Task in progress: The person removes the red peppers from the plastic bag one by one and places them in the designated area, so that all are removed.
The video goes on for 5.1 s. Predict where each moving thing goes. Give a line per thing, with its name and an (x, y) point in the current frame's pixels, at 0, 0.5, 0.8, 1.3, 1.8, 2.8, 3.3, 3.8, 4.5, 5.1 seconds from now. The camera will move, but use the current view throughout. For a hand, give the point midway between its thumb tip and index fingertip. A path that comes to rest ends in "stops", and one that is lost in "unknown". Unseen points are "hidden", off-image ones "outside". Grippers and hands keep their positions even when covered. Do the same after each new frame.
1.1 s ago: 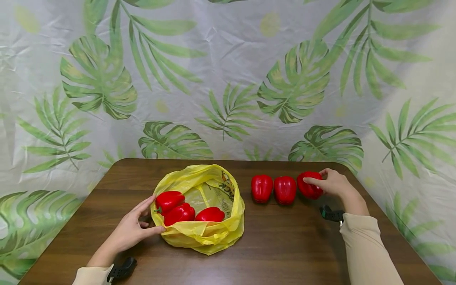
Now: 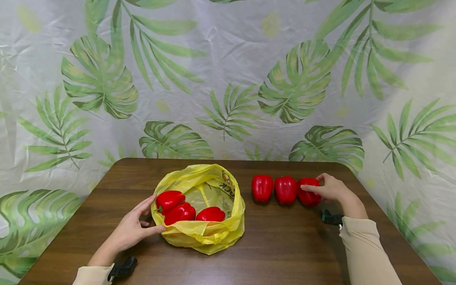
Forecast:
right hand: (312, 183) (311, 183) (311, 183) (312, 180) (303, 171) (255, 162) (231, 164) (208, 169) (189, 180) (181, 190)

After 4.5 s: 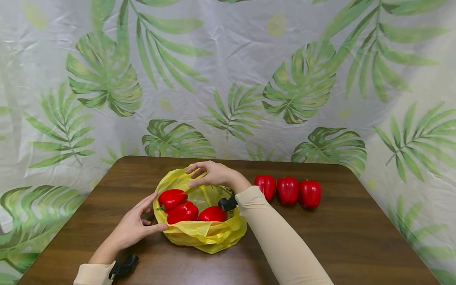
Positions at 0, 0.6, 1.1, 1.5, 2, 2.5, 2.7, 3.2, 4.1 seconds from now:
red bell pepper: (172, 199) (172, 199) (172, 199) (172, 199) (171, 199) (172, 201) (174, 200) (186, 192) (200, 186)
right hand: (192, 179) (184, 189) (182, 193) (179, 195) (175, 197) (176, 200) (180, 198) (187, 187) (202, 179)

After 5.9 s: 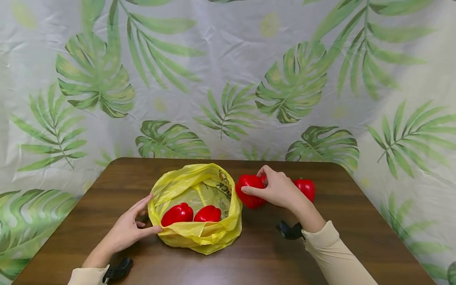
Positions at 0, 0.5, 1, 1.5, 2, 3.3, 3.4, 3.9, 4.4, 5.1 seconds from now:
red bell pepper: (251, 191) (264, 201) (268, 209) (270, 213) (269, 217) (268, 220) (262, 215) stops
right hand: (254, 182) (264, 193) (267, 200) (267, 205) (267, 207) (268, 209) (269, 207) (264, 192) (243, 183) (211, 186)

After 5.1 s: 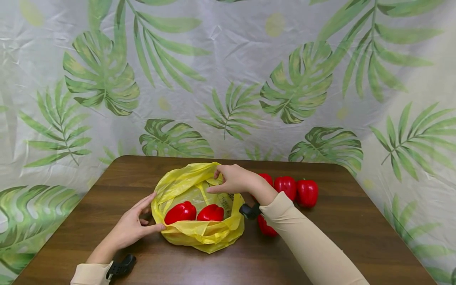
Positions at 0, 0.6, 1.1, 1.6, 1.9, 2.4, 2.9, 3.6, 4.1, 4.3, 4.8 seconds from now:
red bell pepper: (181, 212) (181, 212) (181, 212) (180, 213) (181, 213) (183, 212) (189, 204) (201, 190) (213, 186) (218, 184) (231, 182)
right hand: (215, 185) (195, 193) (185, 202) (181, 208) (180, 209) (185, 206) (192, 196) (207, 182) (220, 178) (225, 177) (239, 175)

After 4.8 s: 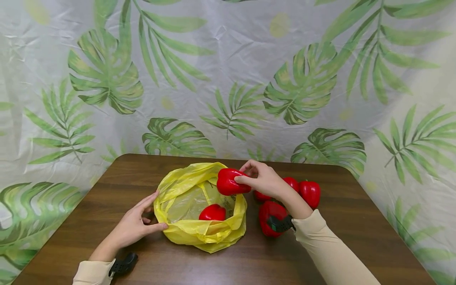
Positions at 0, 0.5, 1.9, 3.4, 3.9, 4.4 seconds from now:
red bell pepper: (234, 182) (253, 184) (297, 199) (304, 216) stops
right hand: (241, 175) (260, 179) (307, 195) (313, 214) (311, 213) (308, 220)

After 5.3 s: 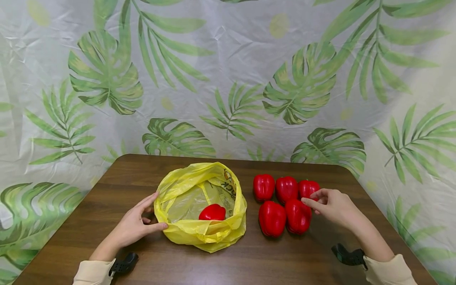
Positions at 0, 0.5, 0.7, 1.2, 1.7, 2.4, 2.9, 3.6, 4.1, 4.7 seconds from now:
red bell pepper: (213, 213) (213, 213) (213, 213) (213, 213) (212, 213) (202, 211) (197, 211) (202, 210) stops
right hand: (308, 200) (277, 185) (262, 184) (230, 188) (217, 204) (206, 204) (199, 205) (202, 205) (204, 205) (197, 205)

